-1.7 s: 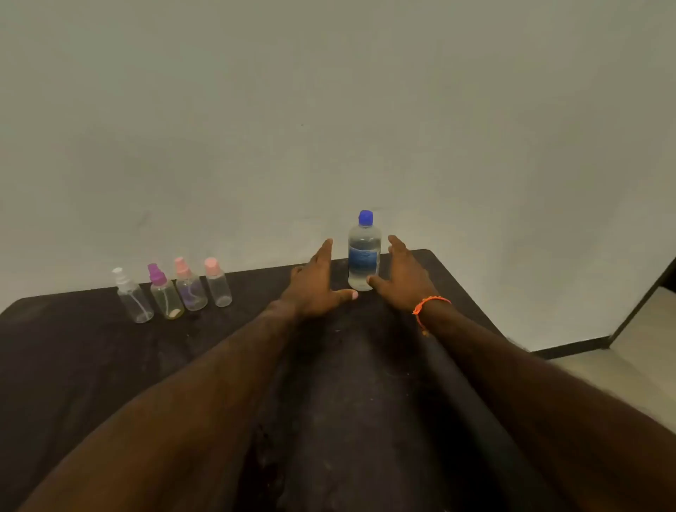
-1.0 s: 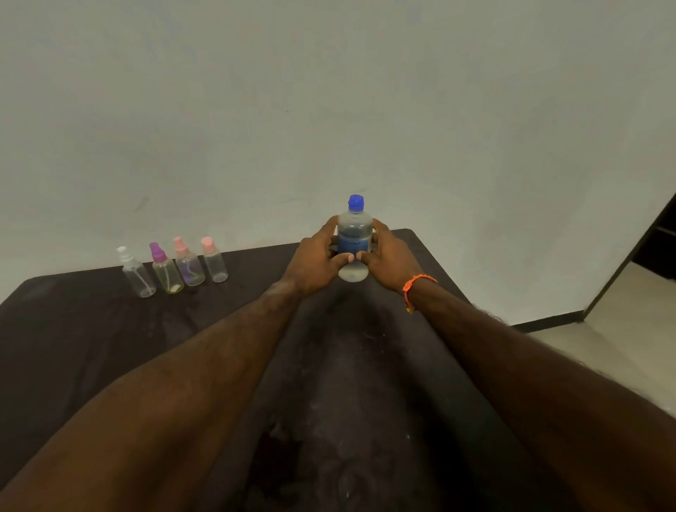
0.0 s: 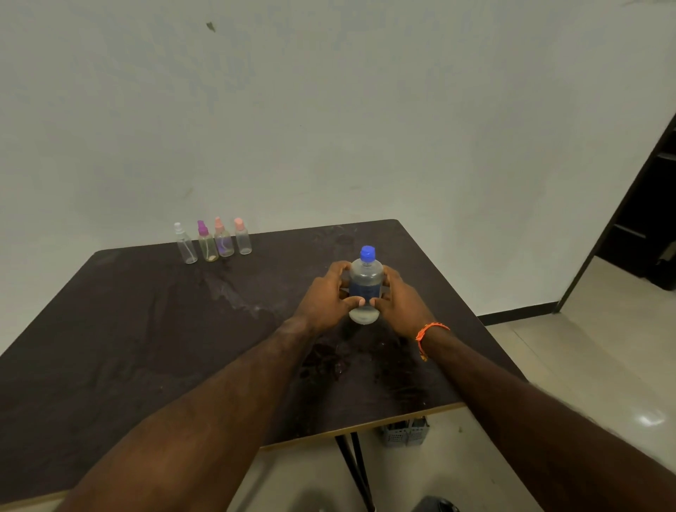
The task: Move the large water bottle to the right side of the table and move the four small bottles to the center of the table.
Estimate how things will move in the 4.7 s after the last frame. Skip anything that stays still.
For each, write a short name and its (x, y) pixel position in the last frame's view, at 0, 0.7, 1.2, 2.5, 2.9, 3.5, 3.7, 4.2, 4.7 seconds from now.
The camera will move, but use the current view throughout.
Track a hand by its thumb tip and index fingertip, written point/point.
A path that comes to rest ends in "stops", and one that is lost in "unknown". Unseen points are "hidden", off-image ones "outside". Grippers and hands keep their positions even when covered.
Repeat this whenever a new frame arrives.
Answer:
small slim clear bottle: (243, 241) (243, 241) (243, 241) (232, 259) (220, 307) (216, 330) stops
pink screw cap: (239, 223) (239, 223) (239, 223) (228, 242) (214, 286) (210, 309) stops
small clear bottle with purple mark: (224, 243) (224, 243) (224, 243) (216, 260) (198, 310) (188, 336) stops
pink spray pump with tube: (219, 225) (219, 225) (219, 225) (210, 240) (191, 287) (182, 312) stops
small clear yellowish bottle: (208, 247) (208, 247) (208, 247) (200, 264) (178, 317) (166, 343) stops
purple spray pump: (203, 228) (203, 228) (203, 228) (194, 244) (169, 293) (156, 319) stops
small clear spray bottle with white top: (185, 244) (185, 244) (185, 244) (182, 262) (155, 315) (137, 344) (131, 345) stops
left hand: (362, 302)/(351, 269) (302, 310)/(277, 259) (198, 301)/(161, 254) (201, 271)/(201, 262) (180, 323)/(181, 314) (168, 355)/(169, 340) (160, 357)/(162, 336) (143, 353)/(90, 305) (217, 351)/(184, 275)
right hand: (370, 301)/(377, 269) (321, 312)/(311, 272) (240, 300)/(246, 251) (217, 266)/(218, 253) (201, 317)/(203, 299) (197, 350)/(203, 309) (208, 345)/(210, 308) (202, 348)/(232, 282) (285, 339)/(285, 304)

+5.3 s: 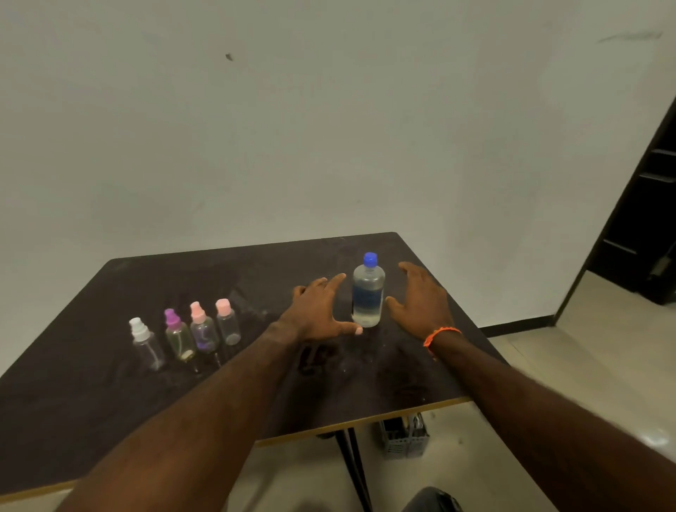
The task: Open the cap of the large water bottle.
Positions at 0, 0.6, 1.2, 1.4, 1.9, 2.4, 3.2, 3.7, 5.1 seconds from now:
large clear water bottle with blue label: (368, 295) (358, 299) (353, 303) stops
blue screw cap: (371, 259) (360, 264) (353, 264) stops
left hand: (363, 328)/(341, 271) (369, 303)/(360, 275) (365, 306)/(356, 285) (365, 306)/(355, 281) (365, 306)/(355, 283) (368, 303)/(358, 280) (364, 307)/(356, 283) stops
right hand: (387, 301)/(401, 267) (378, 299)/(370, 271) (349, 269)/(353, 263) (350, 268)/(351, 262) (351, 271)/(346, 263) (354, 271)/(347, 263) (348, 269)/(351, 259) (349, 272)/(348, 254) (362, 272)/(345, 265)

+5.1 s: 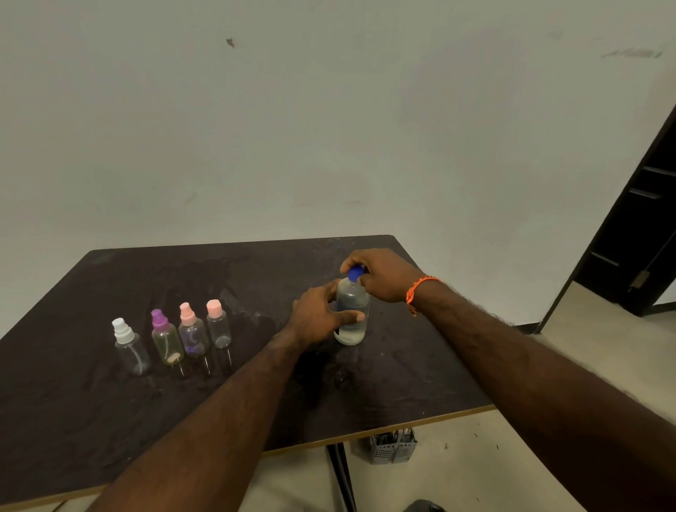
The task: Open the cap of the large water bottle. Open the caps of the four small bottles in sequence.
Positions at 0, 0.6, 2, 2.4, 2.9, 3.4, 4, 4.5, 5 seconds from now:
large clear water bottle with blue label: (352, 310) (355, 306) (372, 276) stops
blue screw cap: (356, 272) (412, 311) (411, 324) stops
small slim clear bottle: (220, 330) (220, 330) (220, 330) (219, 330) (218, 329) (253, 340) (286, 356) stops
pink screw cap: (214, 307) (214, 307) (214, 307) (214, 307) (215, 307) (249, 315) (284, 330) stops
left hand: (362, 316)/(356, 291) (368, 316)/(357, 282) (372, 296)/(342, 261) (309, 299)/(295, 265) (219, 321)/(214, 302) (252, 322)/(251, 313) (284, 355)/(285, 341) (291, 351)/(284, 348) (288, 351)/(283, 349)
right hand: (364, 278)/(347, 270) (407, 320)/(410, 308) (376, 304)/(393, 281) (332, 311)/(332, 298) (221, 339)/(235, 289) (254, 341)/(263, 292) (288, 358)/(290, 301) (272, 331)/(277, 327) (277, 331)/(278, 325)

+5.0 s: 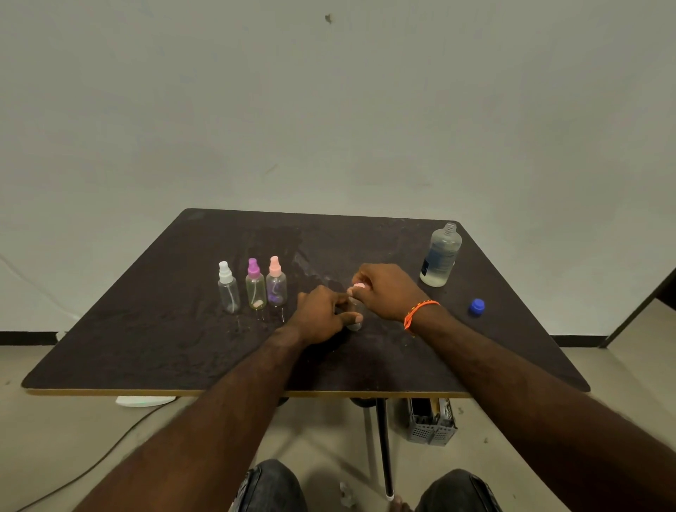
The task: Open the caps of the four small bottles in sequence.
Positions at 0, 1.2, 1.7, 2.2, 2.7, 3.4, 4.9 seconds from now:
small slim clear bottle: (354, 316) (355, 314) (355, 313) (355, 313) (357, 310) (357, 310) (343, 264)
pink screw cap: (358, 287) (358, 288) (358, 288) (359, 287) (389, 279) (436, 304) (436, 304)
left hand: (358, 311)/(352, 310) (364, 315)/(356, 298) (358, 309)/(357, 301) (357, 309)/(354, 305) (356, 311)/(350, 317) (357, 310)/(352, 315) (335, 261)/(331, 234)
right hand: (353, 290)/(354, 286) (360, 290)/(351, 278) (360, 291)/(353, 270) (355, 290)/(353, 270) (389, 278)/(390, 270) (433, 306)/(441, 292) (351, 281)/(353, 268)

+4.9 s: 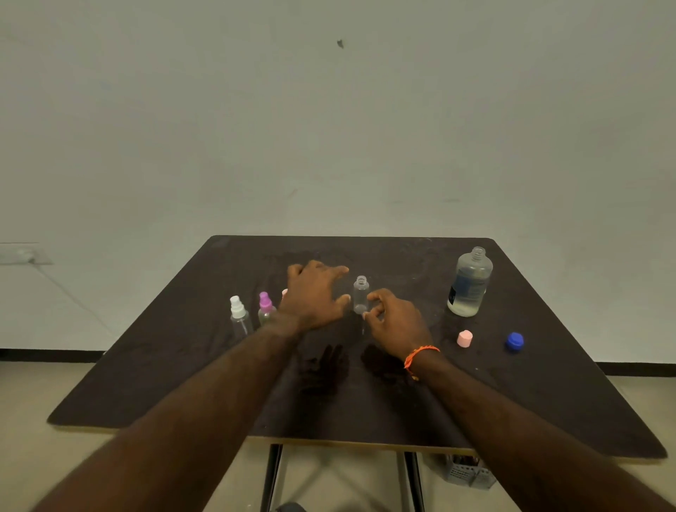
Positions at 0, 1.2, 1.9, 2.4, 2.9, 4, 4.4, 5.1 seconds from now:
pink spray pump with tube: (284, 292) (360, 330) (359, 326) (359, 329) (360, 328) (380, 313) (498, 335) (486, 349)
left hand: (349, 293)/(345, 263) (345, 339)/(361, 327) (364, 356)/(363, 336) (364, 357)/(363, 339) (365, 358)/(361, 341) (365, 358)/(361, 343) (369, 359)/(367, 336) (370, 362)/(369, 338)
right hand: (367, 314)/(370, 300) (354, 359)/(360, 336) (357, 332)/(359, 335) (360, 332)/(355, 333) (362, 333)/(356, 331) (376, 318)/(369, 314) (489, 330)/(493, 332) (476, 349)/(489, 346)

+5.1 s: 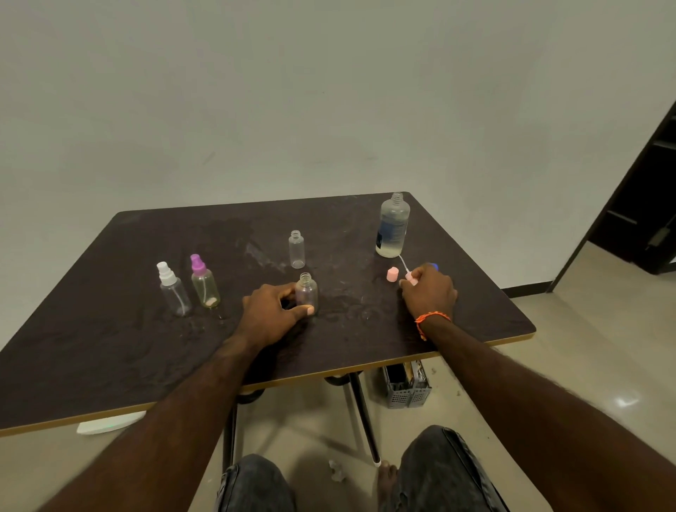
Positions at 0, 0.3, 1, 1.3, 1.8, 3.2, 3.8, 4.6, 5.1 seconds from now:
small clear bottle with purple mark: (306, 295) (306, 294) (277, 260) (274, 252) stops
small clear yellowish bottle: (206, 289) (206, 289) (206, 289) (206, 289) hidden (320, 298) stops
purple spray pump: (198, 264) (198, 264) (198, 264) (198, 264) hidden (318, 271) stops
left hand: (313, 304)/(310, 284) (312, 304)/(308, 288) (286, 270)/(275, 276) (284, 266)/(274, 268) (251, 257)/(248, 235) (322, 293)/(323, 281) (327, 291)/(324, 279) (329, 294)/(322, 284) (326, 293)/(320, 285)
right hand: (403, 280)/(413, 276) (384, 279)/(387, 267) (297, 282)/(284, 266) (295, 278)/(285, 262) (282, 282)/(272, 274) (312, 276)/(319, 288) (309, 277)/(309, 261) (320, 279)/(309, 264) (315, 277)/(310, 262)

